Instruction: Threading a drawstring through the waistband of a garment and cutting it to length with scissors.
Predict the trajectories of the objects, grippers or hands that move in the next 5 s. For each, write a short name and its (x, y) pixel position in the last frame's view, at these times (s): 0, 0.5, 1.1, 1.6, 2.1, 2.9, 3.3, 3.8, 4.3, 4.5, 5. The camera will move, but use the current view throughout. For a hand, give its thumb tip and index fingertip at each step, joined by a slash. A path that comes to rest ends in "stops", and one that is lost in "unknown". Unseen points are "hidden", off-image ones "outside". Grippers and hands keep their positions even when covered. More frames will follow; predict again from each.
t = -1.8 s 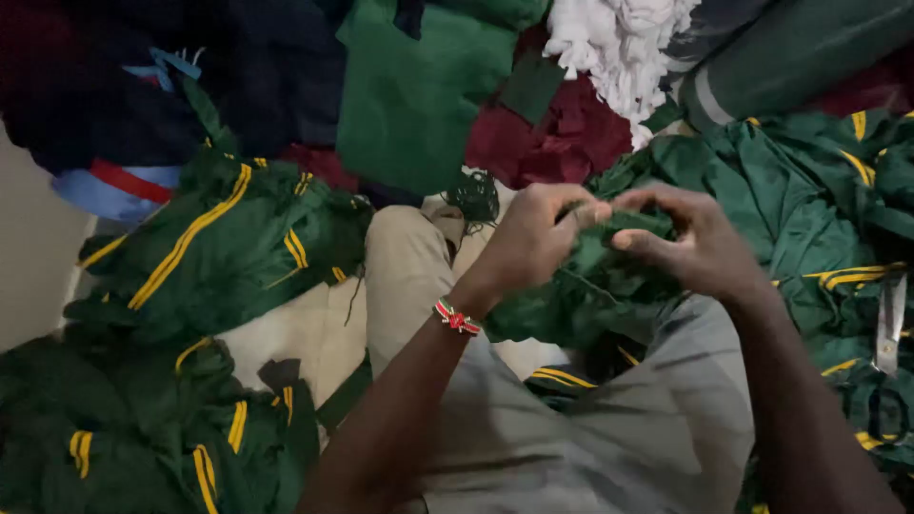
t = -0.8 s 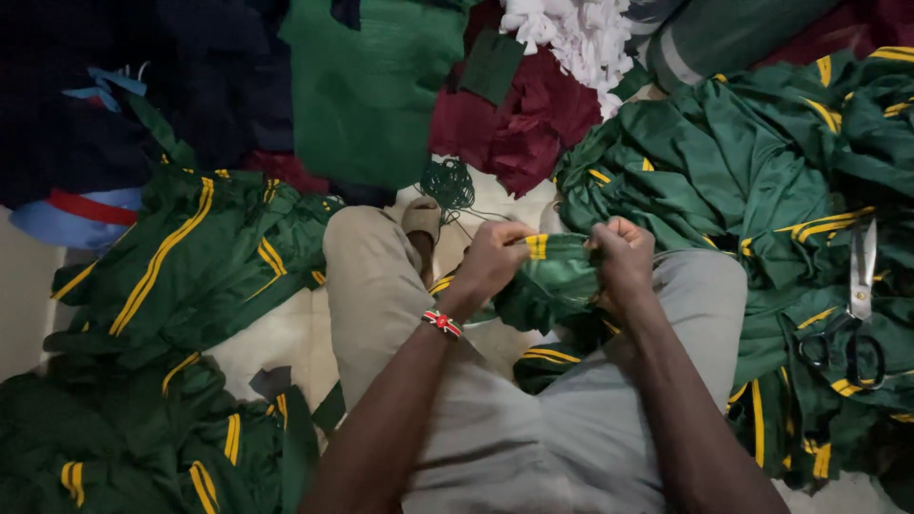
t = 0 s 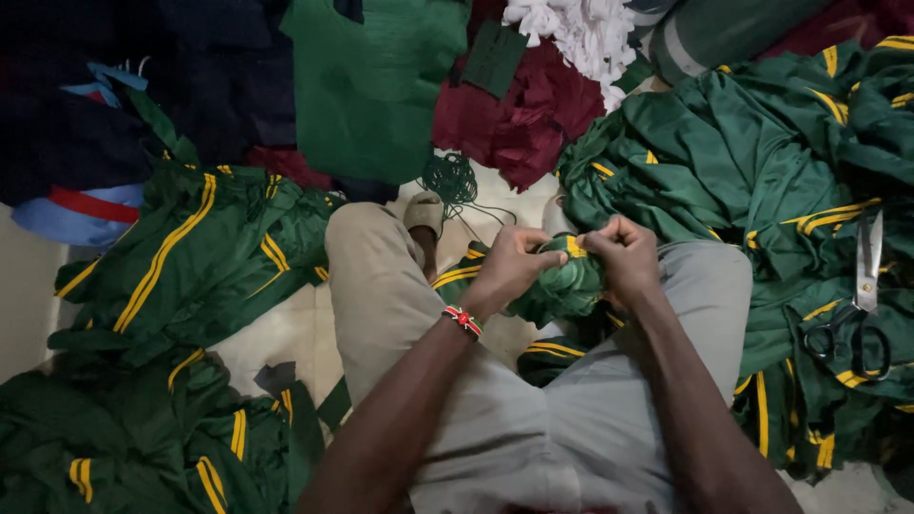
green shorts with yellow stripes: (560, 283) (563, 271) (588, 238) (590, 240) (583, 262) (560, 263) (559, 281) (557, 293) (559, 292) (548, 257) (547, 262)
left hand: (561, 258)/(566, 254) (581, 255)/(575, 241) (552, 224)/(535, 232) (555, 229)/(529, 271) (570, 202)/(568, 194) (521, 234)/(538, 217) (555, 241)/(555, 238) (547, 272)/(562, 238) (555, 233)/(560, 225) (537, 230)/(523, 197) (553, 208)/(571, 232)
right hand: (587, 236)/(597, 242) (585, 210)/(580, 232) (674, 184)/(672, 211) (676, 200)/(680, 196) (581, 193)/(607, 188) (616, 209)/(619, 212) (572, 238)/(579, 225) (560, 259)/(571, 245) (567, 238)/(570, 245) (578, 218)/(576, 226) (572, 214)/(569, 212)

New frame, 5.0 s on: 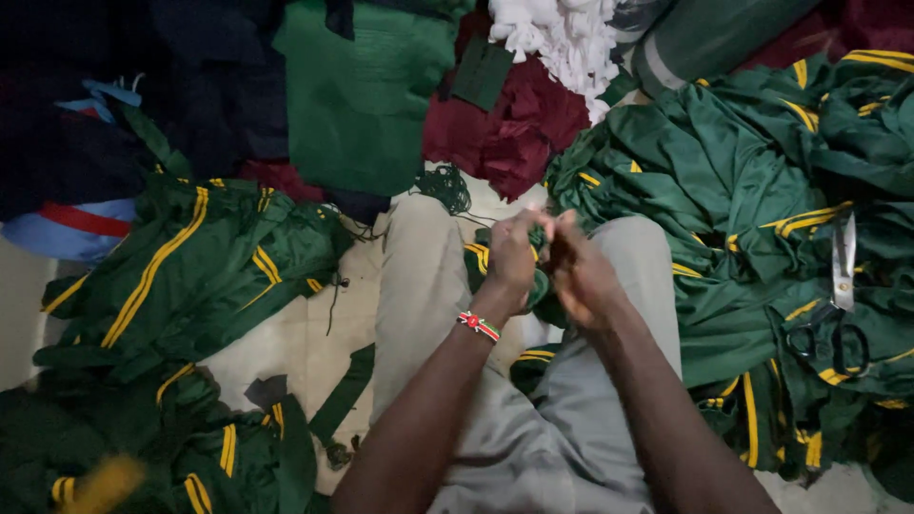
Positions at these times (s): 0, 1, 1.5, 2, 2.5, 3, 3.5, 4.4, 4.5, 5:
green shorts with yellow stripes: (536, 264) (553, 273) (524, 258) (499, 223) (569, 269) (569, 257) (581, 228) (605, 271) (592, 261) (528, 233)
left hand: (540, 212)/(558, 235) (528, 238)/(522, 261) (513, 206)/(512, 218) (567, 240)/(563, 237) (520, 246)/(523, 232) (520, 236)/(523, 230) (555, 213)/(534, 189) (536, 167)/(530, 179) (578, 154)/(567, 164) (430, 145)/(425, 155)
right hand: (558, 217)/(555, 216) (663, 213)/(648, 230) (696, 191)/(695, 200) (611, 202)/(597, 229) (616, 237)/(615, 218) (605, 227)/(613, 220) (603, 196)/(603, 169) (697, 335)/(712, 327) (652, 319)/(645, 284) (657, 295)/(659, 301)

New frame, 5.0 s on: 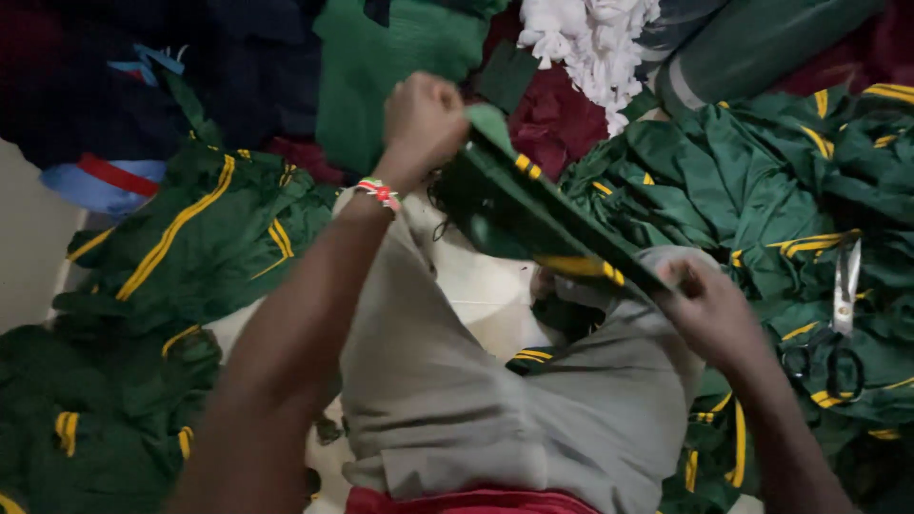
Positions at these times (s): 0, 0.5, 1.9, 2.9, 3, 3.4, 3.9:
green shorts with yellow stripes: (536, 214) (746, 308) (598, 313) stops
black-handled scissors: (841, 328) (841, 328) (718, 346) (867, 311) (858, 306) (826, 303) (826, 303)
tangled dark green drawstring cord: (456, 181) (456, 181) (460, 189) (474, 195) (470, 191) (473, 186) (464, 187)
left hand: (450, 113)/(444, 122) (670, 155)/(661, 155) (566, 210)/(563, 225) (538, 229)/(535, 242) (538, 231)/(536, 241) (593, 218)/(591, 223) (658, 204)/(653, 207)

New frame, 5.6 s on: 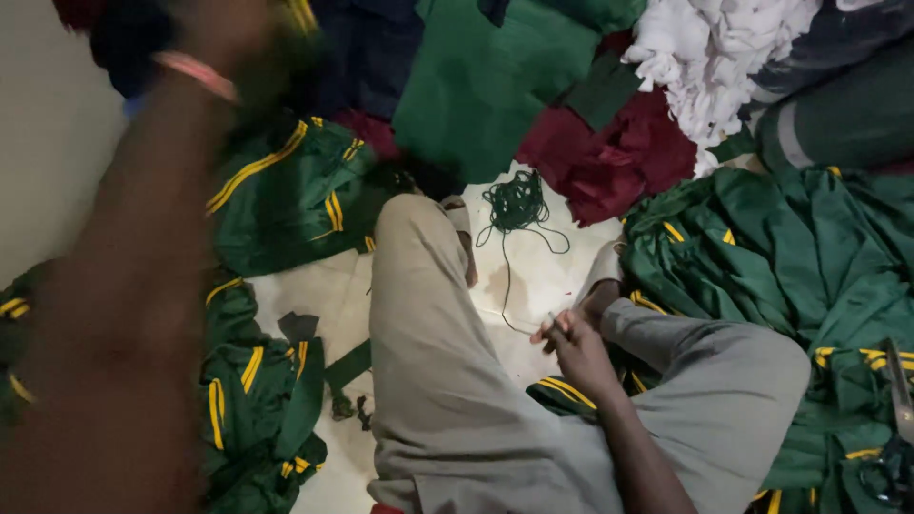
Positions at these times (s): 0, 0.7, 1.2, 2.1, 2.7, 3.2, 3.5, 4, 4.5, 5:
green shorts with yellow stripes: (271, 57) (254, 196) stops
tangled dark green drawstring cord: (516, 203) (533, 215) (555, 220) (554, 219) (552, 219) (546, 218) (546, 220) (546, 222) (548, 221) (553, 225)
thin metal threading needle: (554, 323) (646, 312) (617, 302) (601, 338) (617, 319) (615, 322) (612, 323) (612, 322) (607, 326) (601, 310)
left hand: (317, 29)/(314, 32) (610, 335)/(615, 328) (604, 301)/(607, 292) (621, 304)/(632, 311) (618, 307)/(633, 311) (621, 310)/(632, 315) (622, 309)/(633, 313) (620, 309)/(628, 314) (620, 315)/(626, 322) (611, 321)/(620, 309)
right hand: (541, 319)/(556, 335) (636, 301)/(629, 306) (656, 301)/(662, 307) (637, 302)/(637, 297) (628, 305)/(629, 298) (628, 307)/(631, 306) (630, 308)/(633, 305) (629, 310)/(627, 309) (628, 314)/(628, 310) (627, 312)/(620, 313)

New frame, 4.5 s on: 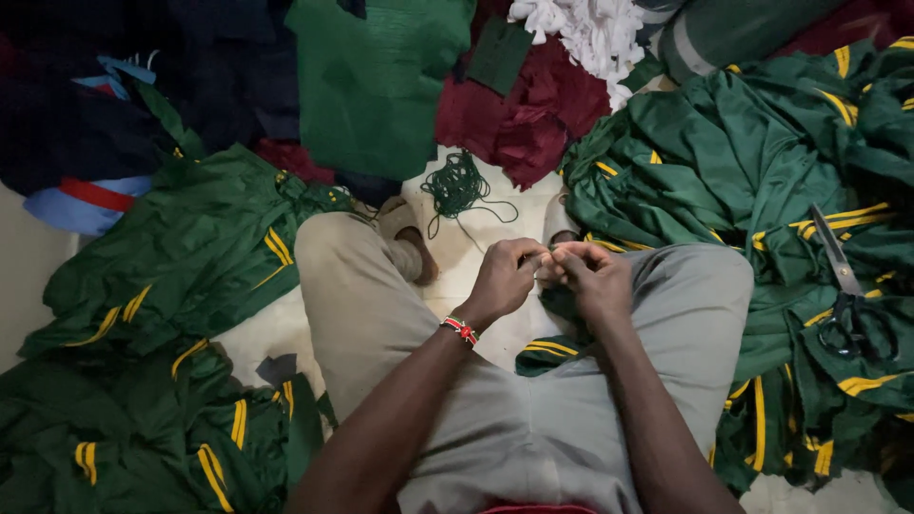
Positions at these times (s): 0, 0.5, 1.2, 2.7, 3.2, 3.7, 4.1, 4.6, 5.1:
tangled dark green drawstring cord: (456, 186) (460, 188) (469, 185) (486, 180) (483, 172) (492, 202) (459, 174) (448, 197) (460, 193)
thin metal threading needle: (540, 268) (529, 255) (528, 256) hidden hidden (854, 211) (763, 182) (623, 136) (684, 184)
left hand: (546, 254)/(553, 258) (541, 263)/(547, 249) (541, 257)/(547, 249) (534, 265)/(532, 272) (520, 187)/(521, 196) (504, 147)/(521, 181) (582, 152)/(596, 160) (573, 224)/(581, 208) (553, 221)/(557, 236)
right hand: (557, 251)/(557, 247) (551, 249)/(546, 252) (575, 244)/(585, 232) outside unknown

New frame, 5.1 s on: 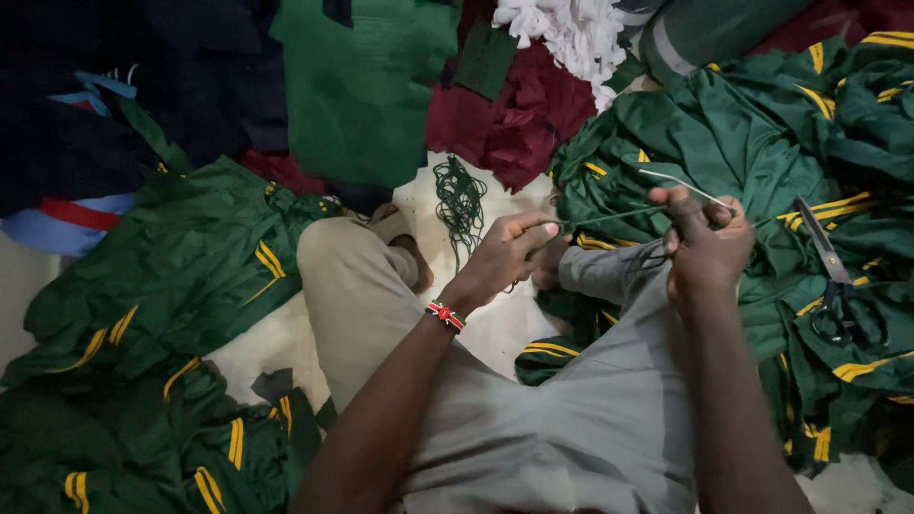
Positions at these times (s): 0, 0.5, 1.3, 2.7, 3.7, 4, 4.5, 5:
thin metal threading needle: (685, 186) (709, 212) (885, 243) outside hidden hidden hidden hidden
small dark green fabric piece: hidden hidden outside outside (569, 172) (557, 154) (549, 164) (570, 151)
left hand: (556, 229)/(561, 243) (486, 200)/(494, 214) (462, 241)/(451, 219) (586, 252)/(577, 240) (559, 205)/(561, 218) (585, 181)/(597, 152) (588, 183)/(578, 163) (550, 167)/(550, 155)
right hand: (677, 189)/(718, 217) (700, 204)/(731, 243) (847, 246)/(889, 258) outside (723, 96)/(740, 119) (672, 134)/(685, 142) (653, 174)/(665, 172) (733, 204)/(747, 182)

